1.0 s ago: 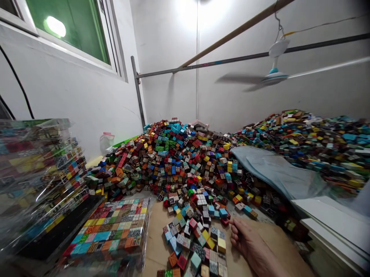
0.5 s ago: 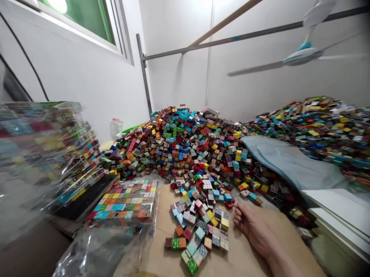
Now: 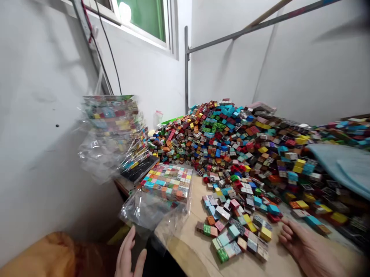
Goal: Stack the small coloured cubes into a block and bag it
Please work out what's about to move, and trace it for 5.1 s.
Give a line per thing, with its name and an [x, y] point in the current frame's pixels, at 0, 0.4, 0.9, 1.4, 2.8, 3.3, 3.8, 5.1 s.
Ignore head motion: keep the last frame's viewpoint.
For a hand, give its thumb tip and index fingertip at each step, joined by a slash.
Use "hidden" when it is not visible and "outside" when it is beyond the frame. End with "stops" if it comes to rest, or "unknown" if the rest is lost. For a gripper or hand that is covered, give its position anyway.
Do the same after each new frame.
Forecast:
small bunch of loose coloured cubes: [234, 225] [234, 225] [234, 225] [234, 225] [234, 225] [234, 225] [234, 225] [246, 236]
right hand: [284, 218]/[284, 223] [286, 219]/[285, 222] [286, 218]/[286, 222] [285, 218]/[284, 221] [184, 167]/[184, 163] [193, 172]/[193, 168] [208, 177]/[209, 175] [237, 264]/[236, 232]

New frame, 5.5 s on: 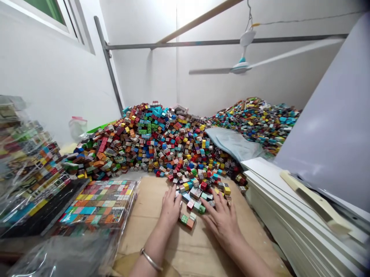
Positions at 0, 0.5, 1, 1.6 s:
left hand: [179, 197]/[175, 187] [180, 236]/[172, 210] [174, 241]/[170, 219] [178, 243]/[173, 223]
right hand: [207, 213]/[202, 199] [201, 210]/[204, 196] [194, 201]/[197, 187] [193, 196]/[202, 185]

